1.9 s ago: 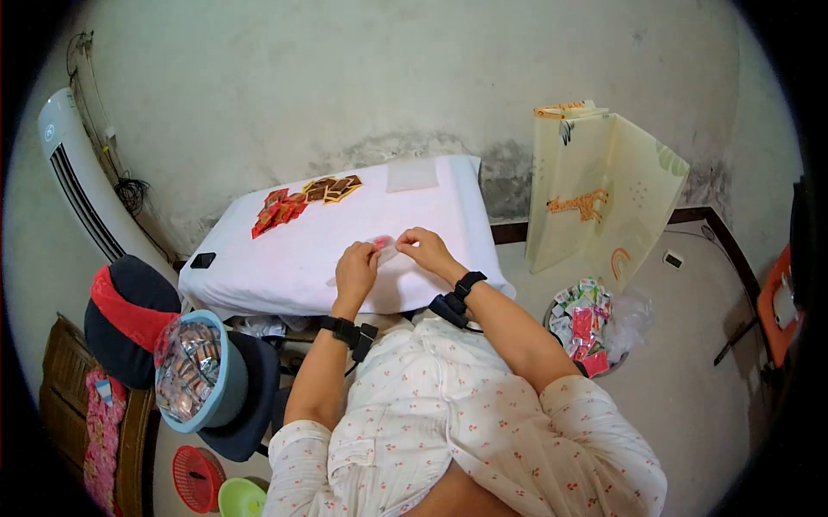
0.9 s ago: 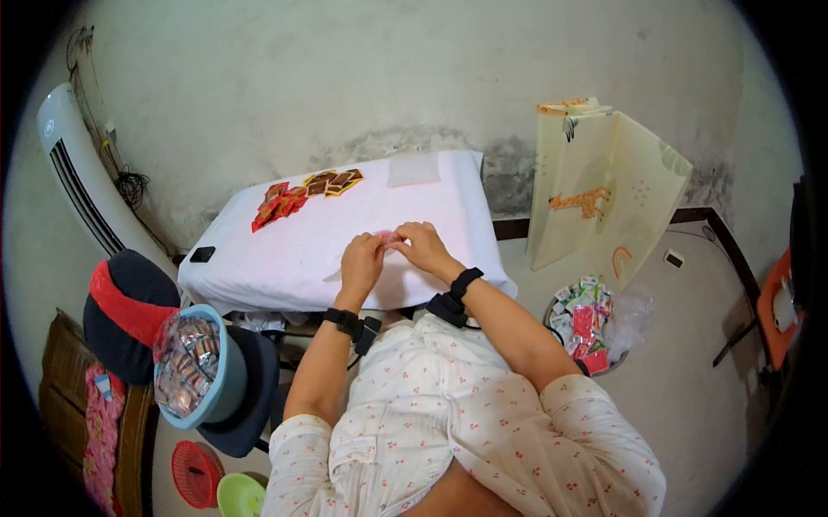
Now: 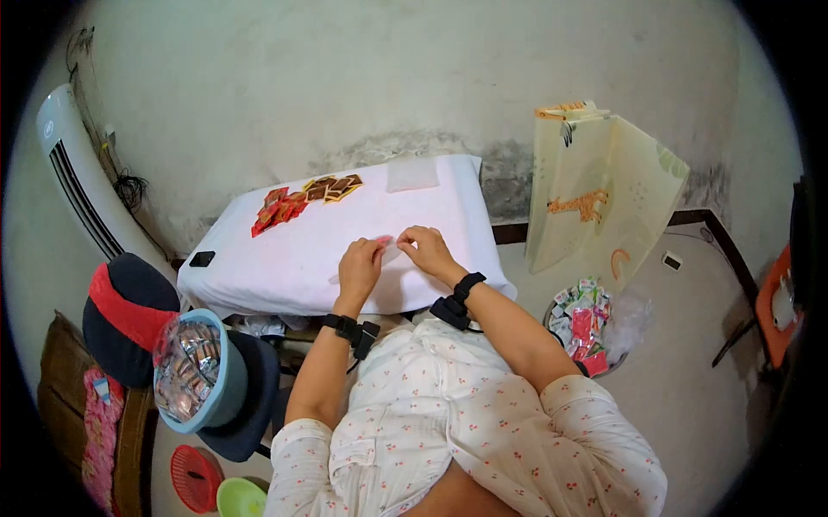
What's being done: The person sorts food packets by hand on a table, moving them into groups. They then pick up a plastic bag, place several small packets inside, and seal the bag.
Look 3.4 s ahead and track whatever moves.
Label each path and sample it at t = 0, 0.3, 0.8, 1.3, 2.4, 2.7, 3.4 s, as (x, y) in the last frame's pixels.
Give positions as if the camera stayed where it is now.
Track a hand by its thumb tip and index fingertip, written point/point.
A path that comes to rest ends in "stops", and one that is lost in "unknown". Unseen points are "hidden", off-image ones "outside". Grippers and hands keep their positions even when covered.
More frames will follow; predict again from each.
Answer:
left hand: (382, 248)/(383, 243) (376, 248)/(373, 246) (375, 245)/(372, 245) (370, 246)/(368, 246) stops
right hand: (400, 242)/(401, 242) (397, 239)/(399, 237) (394, 237)/(396, 236) (393, 234)/(393, 233) stops

